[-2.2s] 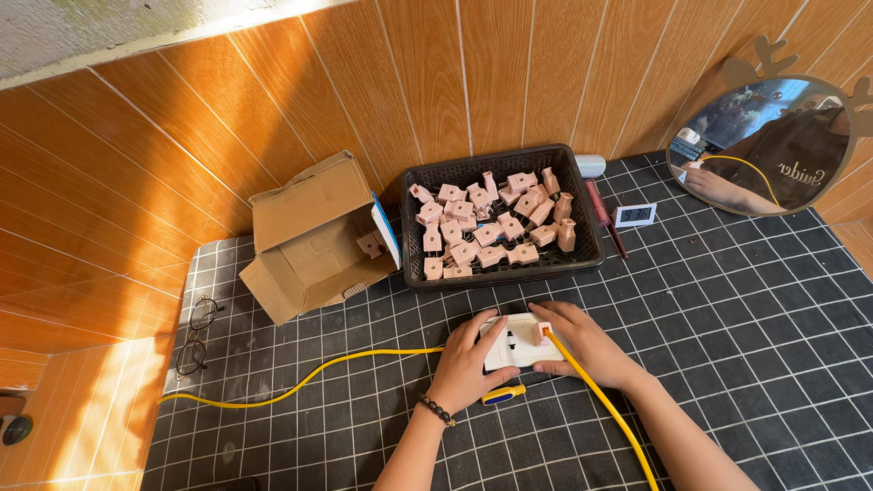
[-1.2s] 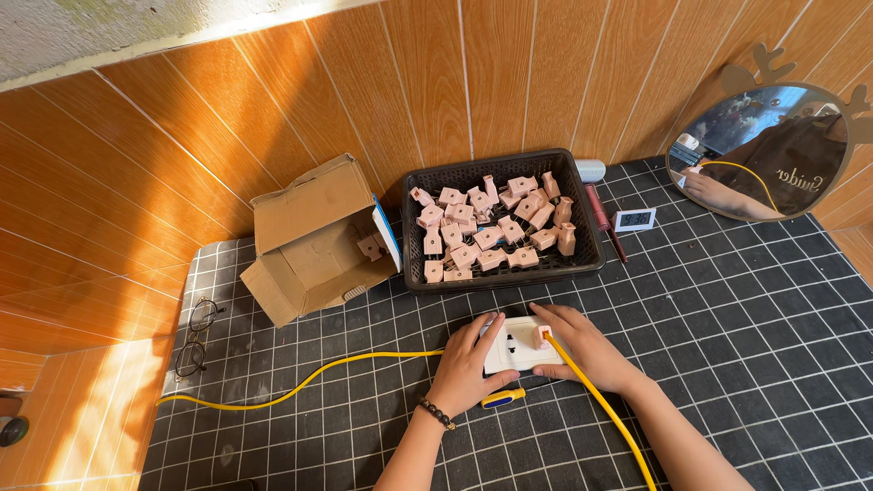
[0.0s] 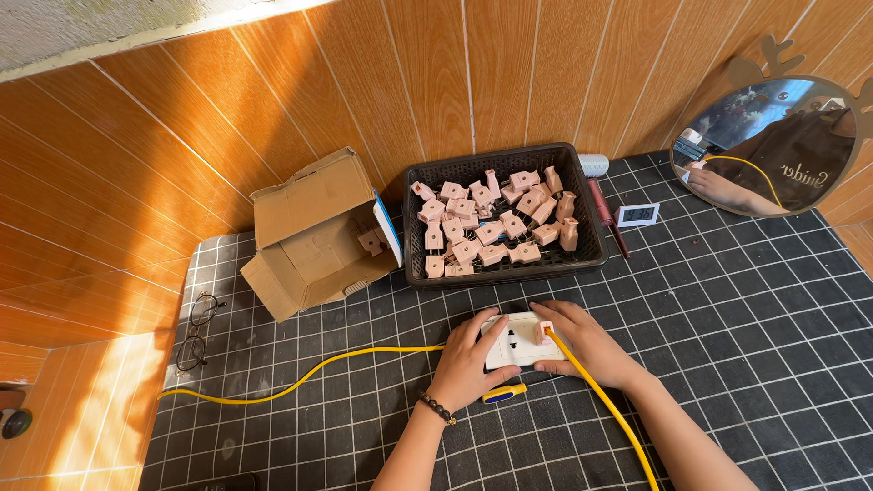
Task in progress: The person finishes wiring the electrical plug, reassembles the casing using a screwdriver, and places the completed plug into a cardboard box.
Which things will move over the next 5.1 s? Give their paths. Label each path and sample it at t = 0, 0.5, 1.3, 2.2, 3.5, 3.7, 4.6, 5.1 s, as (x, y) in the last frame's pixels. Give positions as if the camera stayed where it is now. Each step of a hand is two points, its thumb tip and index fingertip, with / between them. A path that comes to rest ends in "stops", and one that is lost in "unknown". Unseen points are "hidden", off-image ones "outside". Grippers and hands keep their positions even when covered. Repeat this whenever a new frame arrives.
white socket box: (525, 338) (525, 338) (525, 338) (525, 338) (525, 338) (525, 338) (557, 326) (518, 305)
pink plug body: (544, 329) (544, 329) (544, 329) (544, 329) (551, 333) (533, 350) (487, 334) (505, 338)
short yellow cable: (614, 406) (614, 406) (614, 406) (614, 406) (632, 423) (583, 435) (544, 453) (547, 455)
left hand: (517, 369)/(507, 317) (517, 369)/(507, 316) (518, 370)/(502, 310) (518, 369)/(507, 317) (520, 367)/(506, 317) (533, 369)/(520, 324) (507, 364)/(518, 363) (518, 368)/(529, 374)
right hand: (535, 368)/(532, 308) (535, 367)/(533, 306) (535, 368)/(535, 301) (536, 367)/(533, 306) (536, 346)/(540, 322) (529, 355)/(521, 323) (578, 353)/(568, 302) (540, 327)/(530, 329)

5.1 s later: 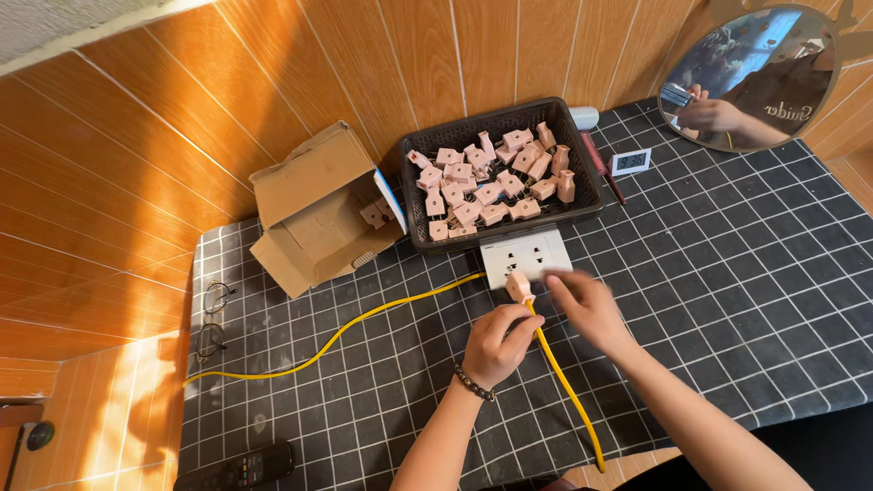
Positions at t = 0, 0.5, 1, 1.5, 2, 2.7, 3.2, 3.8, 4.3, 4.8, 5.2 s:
pink plug body: (518, 286) (563, 281) (572, 292) (570, 298) (560, 301) stops
short yellow cable: (569, 387) (591, 386) (597, 395) (595, 400) stops
yellow and blue screwdriver: (530, 335) (526, 335) (496, 317) (519, 337) (508, 329) (496, 321) stops
left hand: (533, 314)/(545, 317) (513, 348)/(519, 329) (485, 333)/(492, 312) (517, 350)/(514, 331) (505, 340)/(510, 324) (482, 315)/(492, 317) (488, 324)/(493, 313) (490, 321)/(498, 318) (493, 325)/(496, 310) (487, 319)/(495, 317) (496, 323)/(497, 314)
right hand: (550, 277)/(540, 280) (572, 272)/(549, 289) (587, 288)/(550, 282) (584, 298)/(548, 288) (569, 309)/(550, 287) (562, 312)/(550, 289) stops

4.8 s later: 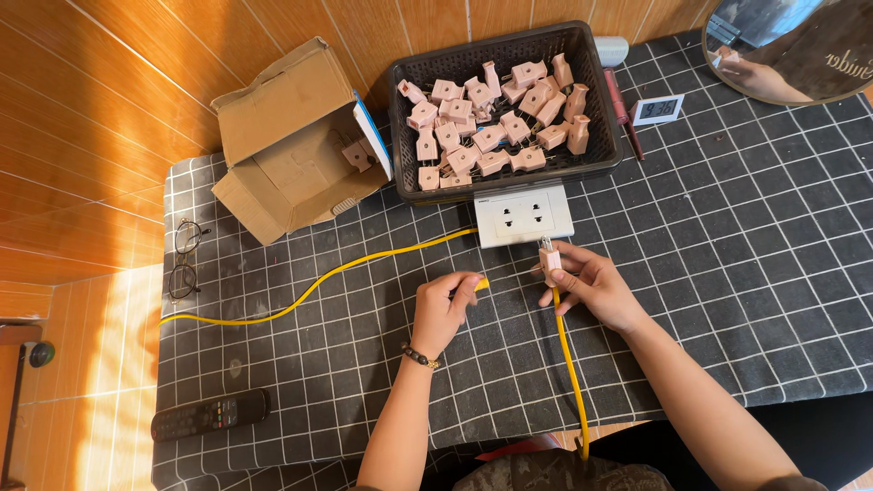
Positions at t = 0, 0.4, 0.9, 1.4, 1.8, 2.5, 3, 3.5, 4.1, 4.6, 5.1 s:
pink plug body: (550, 263) (553, 261) (555, 259) (565, 257) (565, 258) (598, 236) (610, 238) stops
pink plug cover half: hidden hidden hidden (521, 260) (521, 260) (521, 260) (516, 259) (488, 263) stops
yellow and blue screwdriver: (482, 284) (484, 284) (485, 280) (476, 279) (539, 349) (550, 346) (548, 350) (549, 348) (479, 292) stops
metal plug prong: hidden hidden hidden hidden hidden (527, 266) (523, 268) (518, 269) (534, 271) (546, 272) (542, 275)
left hand: (474, 277)/(482, 275) (483, 282)/(486, 272) (481, 279)/(487, 268) (464, 273)/(474, 273) (553, 356)/(563, 328) (556, 351)/(554, 339) (555, 351)/(554, 342) (552, 352)/(552, 342) (491, 299)/(488, 285) (484, 291)/(493, 288) (491, 298)/(484, 274)
right hand: (552, 273)/(542, 242) (551, 274)/(544, 246) (552, 271)/(550, 246) (552, 267)/(553, 243) (554, 268)/(548, 250) (592, 238)/(601, 235) (532, 280)/(526, 264) (547, 255)/(520, 256) (552, 257)/(542, 257) (552, 259)/(544, 257) (544, 263)/(540, 263)

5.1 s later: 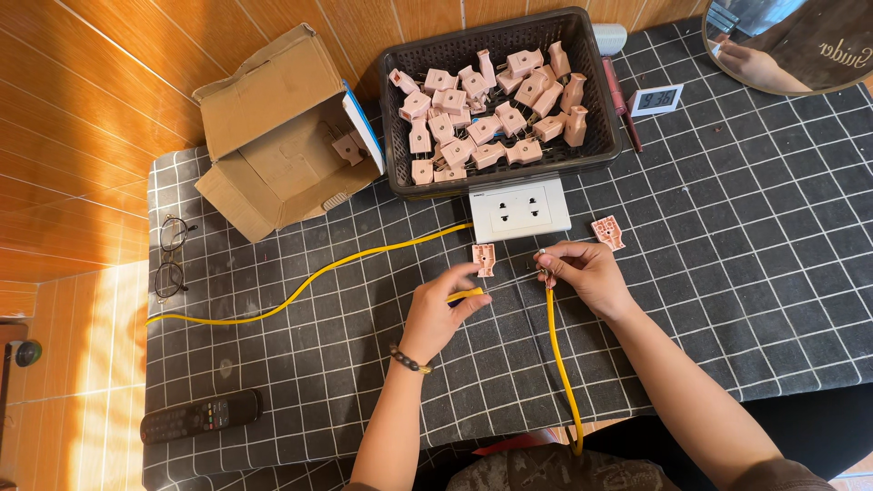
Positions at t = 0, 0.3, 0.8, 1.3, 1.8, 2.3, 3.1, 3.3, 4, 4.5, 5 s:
short yellow cable: (561, 366) (561, 365) (565, 368) (561, 368) (552, 368) (546, 351) (692, 339) (691, 339) (695, 294) stops
yellow and blue screwdriver: (475, 292) (472, 285) (482, 284) (551, 356) (546, 348) (492, 312) (493, 304) (498, 306) (500, 306) (490, 295) (489, 294)
left hand: (488, 296)/(481, 272) (476, 282)/(476, 277) (480, 281)/(485, 274) (561, 363)/(564, 345) (553, 358)/(547, 343) (510, 312)/(510, 305) (508, 300)/(513, 290) (516, 303)/(517, 293) (517, 305)/(516, 292) (505, 291)/(505, 283) (499, 290)/(502, 285)
right hand: (541, 259)/(538, 258) (543, 257)/(539, 257) (548, 252)/(543, 253) (543, 256)/(537, 258) (545, 253)/(540, 244) (566, 375)/(541, 352) (637, 176)/(638, 160) (631, 185)/(631, 169) (613, 232)/(615, 209) (600, 232)/(610, 206) (570, 255)/(558, 250)

